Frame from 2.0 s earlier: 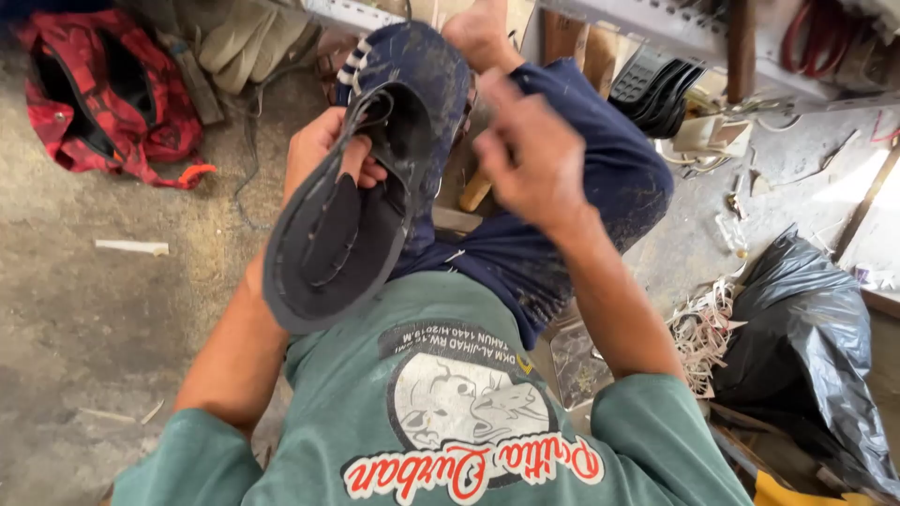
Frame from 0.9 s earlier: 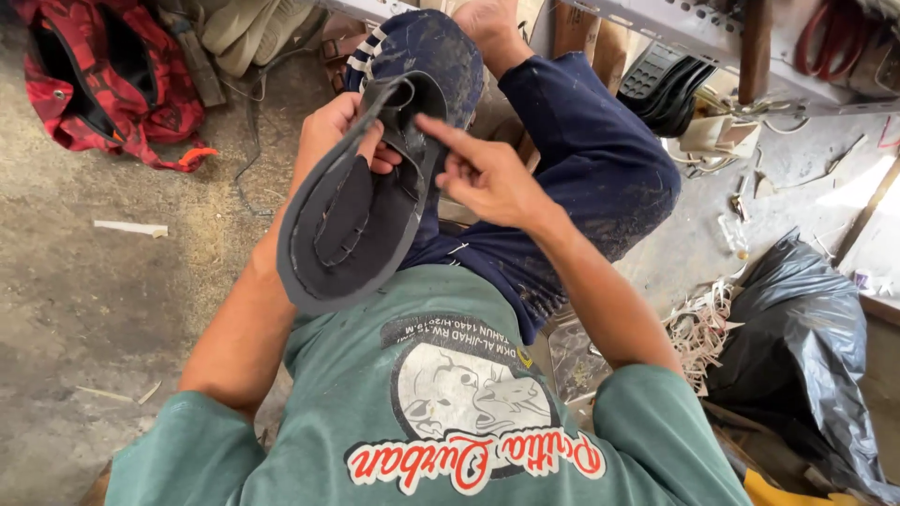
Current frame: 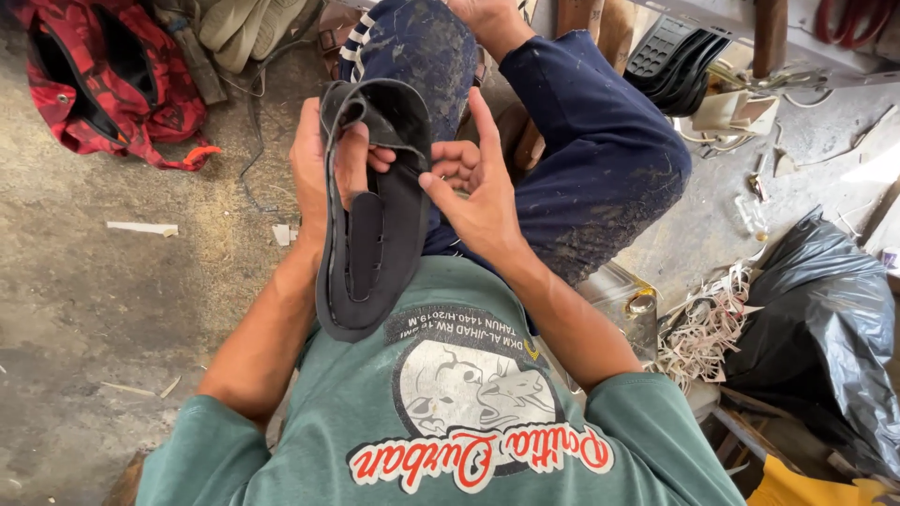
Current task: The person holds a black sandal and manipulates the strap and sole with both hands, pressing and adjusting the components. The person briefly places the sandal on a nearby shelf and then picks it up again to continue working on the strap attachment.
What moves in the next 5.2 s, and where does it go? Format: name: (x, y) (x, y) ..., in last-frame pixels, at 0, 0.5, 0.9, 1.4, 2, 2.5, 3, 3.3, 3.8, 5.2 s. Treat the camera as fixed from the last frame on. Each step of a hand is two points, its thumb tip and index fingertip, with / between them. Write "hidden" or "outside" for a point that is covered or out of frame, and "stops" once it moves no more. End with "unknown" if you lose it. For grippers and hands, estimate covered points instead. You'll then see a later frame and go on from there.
black sandal upper: (374, 204) (360, 200) (357, 201) (351, 218) (366, 186) (358, 203) (315, 175) (314, 182) (312, 180) (382, 168)
left hand: (358, 122)/(363, 116) (383, 133)/(383, 132) (381, 139)/(379, 157) (368, 152)/(368, 175) (371, 121)/(366, 140) (355, 150)/(352, 140) (411, 143)/(397, 162) (397, 151)/(402, 163) (403, 174)/(393, 142) (417, 105)/(393, 123)
right hand: (421, 174)/(476, 96) (412, 167)/(460, 92) (411, 155)/(454, 77) (418, 143)/(451, 73) (447, 138)/(457, 84) (435, 135)/(477, 67) (418, 148)/(459, 79) (416, 154)/(462, 81) (421, 143)/(468, 70) (413, 116)/(469, 46)

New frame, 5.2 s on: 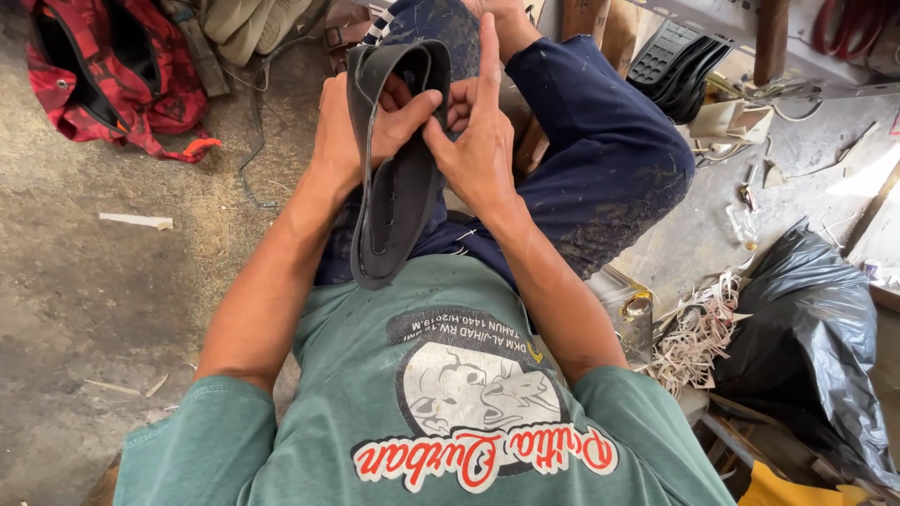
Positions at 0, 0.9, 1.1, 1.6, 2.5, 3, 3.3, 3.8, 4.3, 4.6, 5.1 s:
black sandal upper: (398, 157) (373, 160) (384, 164) (356, 148) (326, 161) (312, 145) (303, 62) (371, 41) (374, 52) (369, 61) (380, 82)
left hand: (435, 96)/(410, 114) (394, 99)/(407, 95) (387, 81)/(380, 81) (369, 53)/(393, 79) (406, 103)/(398, 106) (400, 90)/(413, 82) (400, 79)/(399, 97) (404, 94)/(393, 118) (399, 105)/(391, 130) (394, 105)/(388, 133) (375, 94)/(373, 118)
right hand: (431, 108)/(493, 38) (441, 140)/(419, 98) (440, 158)/(414, 113) (487, 119)/(482, 88) outside outside outside (490, 46)/(468, 9) (494, 47)/(458, 22) (496, 76)/(467, 54) (487, 123)/(466, 86)

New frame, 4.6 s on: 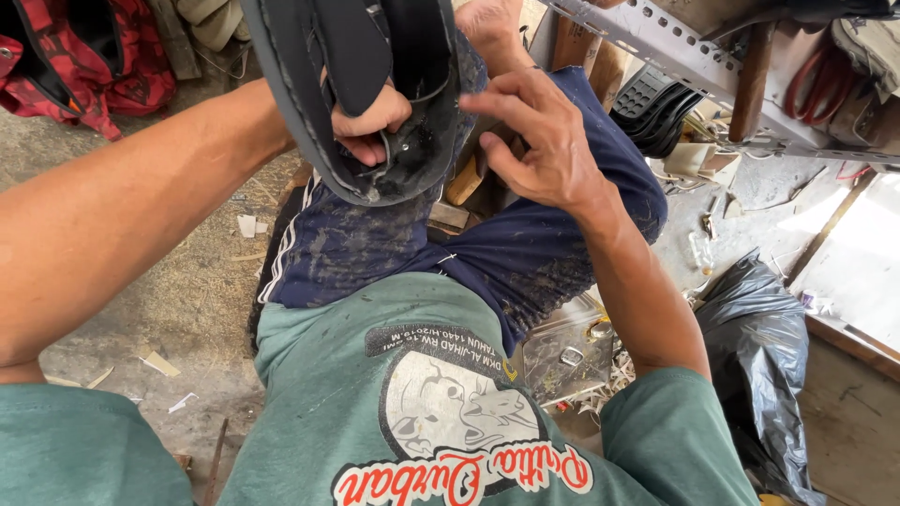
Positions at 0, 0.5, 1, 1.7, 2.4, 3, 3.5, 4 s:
black sandal upper: (360, 77) (369, 100) (352, 114) (385, 169) (365, 183) (390, 182) (408, 192) (389, 183)
left hand: (382, 124)/(374, 152) (364, 112)/(359, 135) (343, 121)/(344, 132) (381, 100)/(386, 83) (391, 109)/(397, 85) (378, 100)/(372, 72) (384, 157)/(385, 127) (370, 147)/(385, 114)
right hand: (492, 129)/(465, 106) (478, 171)/(460, 133) (474, 176)/(444, 157) unknown

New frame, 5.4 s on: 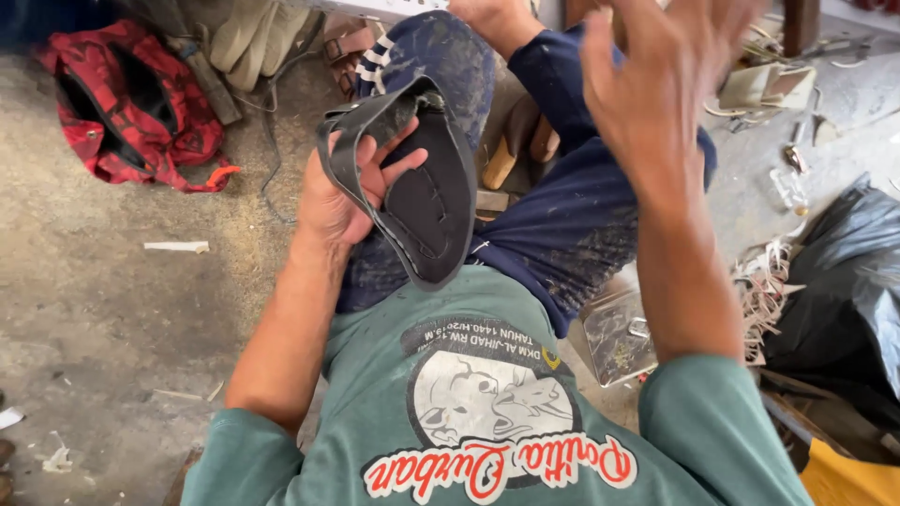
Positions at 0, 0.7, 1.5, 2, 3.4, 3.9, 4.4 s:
black sandal upper: (405, 176) (390, 169) (381, 182) (386, 170) (414, 148) (419, 143) (431, 141)
left hand: (372, 143)/(377, 113) (362, 141)/(378, 109) (343, 167)/(368, 129) (358, 139)/(375, 115) (341, 70)/(357, 95) (353, 65)/(364, 73) (363, 65)/(375, 66)
right hand: (609, 9)/(604, 1) (403, 176)/(381, 128) (390, 185)/(366, 145) (396, 186)/(373, 163) (545, 43)/outside unknown

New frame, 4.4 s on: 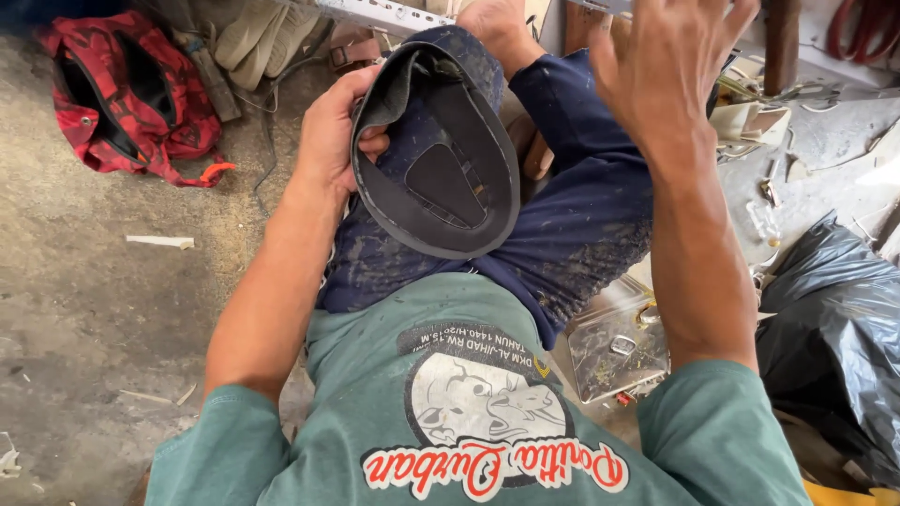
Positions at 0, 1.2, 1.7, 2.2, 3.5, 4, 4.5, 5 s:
black sandal upper: (435, 152) (413, 153) (430, 161) (430, 157) (416, 155) (432, 153) (429, 150) (422, 156)
left hand: (376, 76)/(386, 78) (372, 82)/(388, 67) (363, 77)/(390, 65) (345, 66)/(399, 65) (371, 97)/(391, 73) (372, 88)/(388, 75) (370, 91)/(383, 77) (370, 98)/(382, 76)

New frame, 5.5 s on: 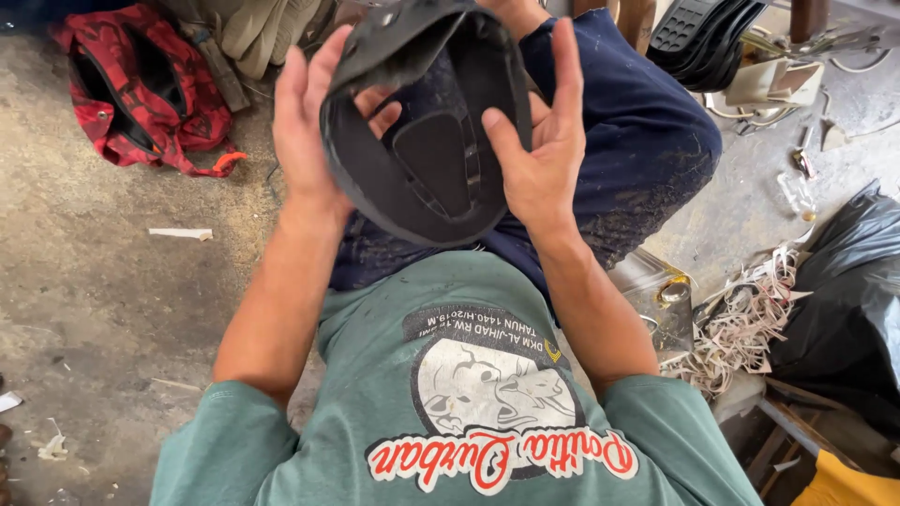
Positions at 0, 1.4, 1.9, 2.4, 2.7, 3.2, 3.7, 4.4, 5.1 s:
black sandal upper: (425, 126) (399, 107) (416, 105) (417, 114) (422, 102) (412, 105) (394, 114) (390, 120) (392, 122)
left hand: (296, 55)/(351, 32) (403, 213)/(418, 201) (400, 214)/(412, 181) (396, 199)/(395, 230) (419, 200)/(428, 176) (386, 187)/(399, 187) (388, 200)/(407, 176) (388, 203)/(432, 193) (416, 209)/(422, 180)
right hand: (487, 109)/(571, 28) (430, 193)/(446, 133) (401, 224)/(434, 121) (429, 171)/(470, 95) (424, 174)/(443, 97) (436, 179)/(459, 122) (407, 227)/(417, 132) (431, 166)/(430, 116) (435, 196)/(446, 138)

